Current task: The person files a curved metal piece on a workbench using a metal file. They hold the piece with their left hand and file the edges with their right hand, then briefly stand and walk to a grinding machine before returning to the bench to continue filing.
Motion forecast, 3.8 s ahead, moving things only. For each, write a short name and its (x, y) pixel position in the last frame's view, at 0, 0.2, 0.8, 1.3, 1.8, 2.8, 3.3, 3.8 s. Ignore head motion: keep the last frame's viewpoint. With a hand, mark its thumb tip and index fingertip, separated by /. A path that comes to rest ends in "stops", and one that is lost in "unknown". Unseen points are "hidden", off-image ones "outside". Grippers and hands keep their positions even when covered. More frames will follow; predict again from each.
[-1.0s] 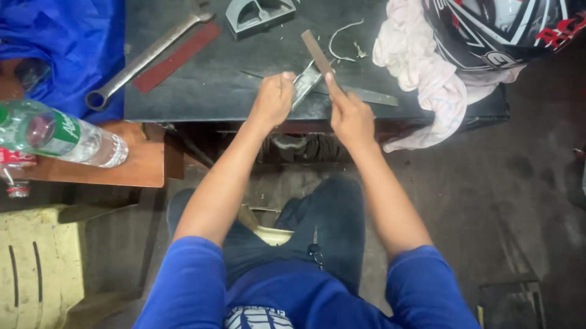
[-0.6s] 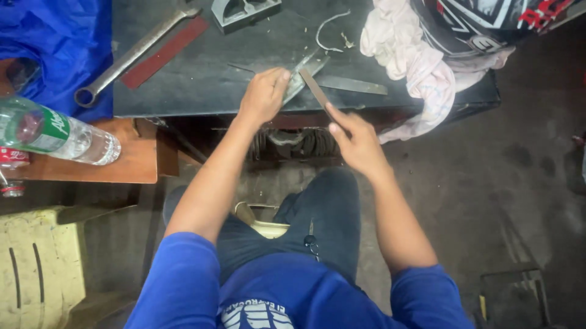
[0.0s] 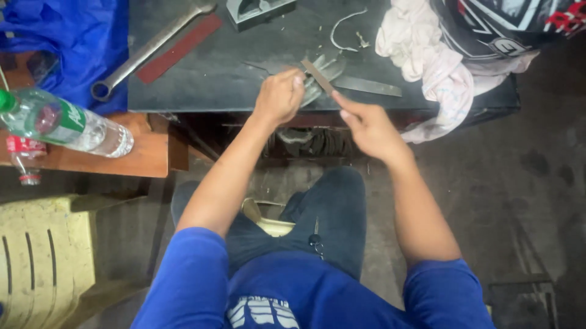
flat brownish metal file: (327, 86) (309, 65) (337, 104) (332, 79) (330, 65) (364, 92) (316, 68) (319, 79)
curved grey metal piece: (318, 80) (321, 72) (326, 76) (324, 77) (323, 69) stops
left hand: (297, 76)/(303, 81) (310, 87)/(307, 89) (313, 94)/(306, 96) (311, 90)/(302, 96) (309, 85)/(308, 89) (317, 90)/(306, 92) (304, 76)/(300, 86) (296, 65)/(300, 80)
right hand: (339, 106)/(328, 89) (330, 92)/(319, 78) (351, 127)/(344, 109) (343, 111)/(336, 94) (344, 104)/(336, 76) (364, 121)/(368, 99) (324, 102)/(325, 84) (324, 110)/(324, 91)

